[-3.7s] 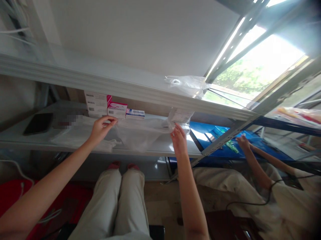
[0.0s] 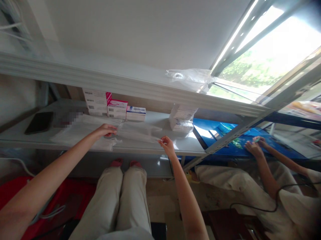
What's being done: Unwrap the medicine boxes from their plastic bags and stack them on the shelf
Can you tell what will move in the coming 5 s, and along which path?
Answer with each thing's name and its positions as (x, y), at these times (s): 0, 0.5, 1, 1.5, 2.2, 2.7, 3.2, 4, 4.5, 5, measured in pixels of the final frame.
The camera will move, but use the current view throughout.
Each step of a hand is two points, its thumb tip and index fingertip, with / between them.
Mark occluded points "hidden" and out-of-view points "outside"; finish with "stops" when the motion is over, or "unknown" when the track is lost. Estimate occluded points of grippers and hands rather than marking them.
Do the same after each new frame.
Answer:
translucent plastic bag: (137, 135) (135, 136) (140, 137) (137, 138) (134, 137) (86, 133) (87, 136) (84, 133) (90, 131) (97, 135)
right hand: (159, 140)/(161, 142) (158, 153)/(160, 151) (137, 123)/(136, 121) (133, 125)/(134, 126) (125, 116)/(126, 117) (84, 108)/(89, 110) (82, 114)/(88, 117) (81, 117)/(85, 115) (73, 114)/(70, 107) (77, 123)/(78, 116)

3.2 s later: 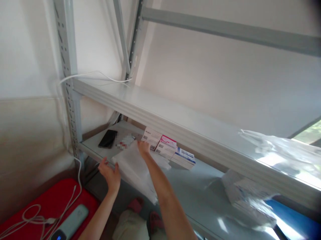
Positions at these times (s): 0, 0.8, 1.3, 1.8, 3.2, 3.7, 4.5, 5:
translucent plastic bag: (133, 165) (136, 164) (146, 168) (144, 170) (144, 164) (140, 166) stops
translucent plastic bag: (249, 202) (249, 202) (249, 202) (249, 202) (249, 202) (249, 202) (255, 204) (257, 209)
stack of blue and white medicine boxes: (250, 207) (250, 207) (250, 207) (250, 207) (250, 207) (250, 207) (254, 207) (257, 213)
left hand: (117, 161)/(107, 156) (139, 173)/(123, 170) (140, 165)/(139, 154) (135, 159)/(132, 150) (133, 162)/(130, 153) (136, 161)/(135, 150) (250, 201)/(255, 201) (282, 203)/(284, 199)
right hand: (138, 142)/(140, 145) (136, 144)/(138, 142) (134, 142)/(135, 135) (131, 149)/(134, 142) (133, 186)/(137, 169) (161, 198)/(162, 182) (278, 213)/(266, 199) (268, 206)/(256, 198)

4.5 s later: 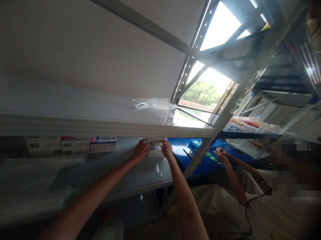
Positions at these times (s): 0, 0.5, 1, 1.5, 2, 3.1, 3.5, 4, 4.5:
translucent plastic bag: (155, 147) (159, 149) (154, 151) (112, 163) (97, 165) (90, 175) (91, 178) (89, 178) (91, 180)
stack of blue and white medicine boxes: (155, 150) (159, 152) (154, 154) (113, 165) (102, 168) (95, 172) (95, 172) (100, 172) (101, 165)
left hand: (147, 148)/(150, 147) (163, 139)/(164, 136) (153, 146)/(156, 145) (113, 154)/(115, 153) (84, 156)/(90, 156) (84, 170)/(94, 167) (82, 172)/(84, 173) (93, 174)/(103, 165) (92, 174)/(98, 153)
right hand: (163, 145)/(159, 141) (162, 145)/(158, 143) (159, 145)/(155, 145) (122, 151)/(119, 152) (120, 151)/(121, 152) (104, 165)/(105, 166) (118, 173)/(116, 176) (109, 177)/(103, 165) (109, 174)/(111, 153)

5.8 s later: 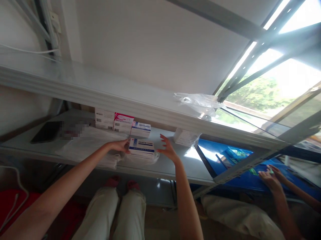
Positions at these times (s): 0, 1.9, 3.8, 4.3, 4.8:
stack of blue and white medicine boxes: (142, 148) (145, 143) hidden hidden (144, 132)
left hand: (129, 154)/(136, 140) (135, 149)/(136, 132) unknown
right hand: (156, 152)/(159, 136) (150, 158)/(153, 136) unknown

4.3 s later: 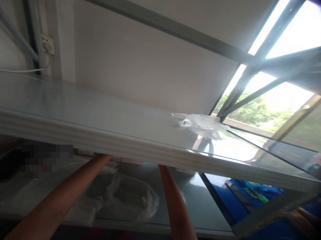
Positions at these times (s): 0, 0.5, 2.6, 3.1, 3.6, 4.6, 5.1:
translucent plastic bag: (132, 197) (132, 197) (139, 201) (145, 200) (143, 197) (146, 206) (154, 209)
stack of blue and white medicine boxes: hidden (137, 162) (135, 149) stops

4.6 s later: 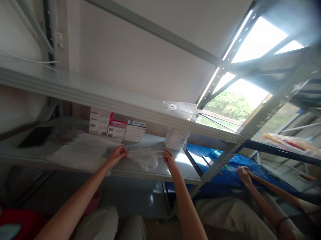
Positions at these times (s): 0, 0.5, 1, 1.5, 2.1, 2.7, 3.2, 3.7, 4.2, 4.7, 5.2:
translucent plastic bag: (146, 159) (152, 152) (151, 161) (148, 160) (141, 154) (148, 151) (146, 151) (144, 153) (143, 151) (145, 153) (152, 155)
left hand: (128, 152)/(125, 152) (136, 141)/(138, 140) (135, 151)/(136, 147) (131, 143)/(128, 143) (127, 139)/(125, 141) (134, 151)/(132, 148) (136, 152)/(136, 155) (135, 150)/(134, 154) (135, 154)/(134, 157) (128, 148)/(126, 151) (134, 153)/(135, 150)
right hand: (164, 152)/(163, 149) (176, 149)/(173, 148) (175, 152)/(174, 148) (176, 149)/(172, 148) (165, 146)/(164, 149) (169, 150)/(172, 148) (146, 156)/(149, 148) unknown

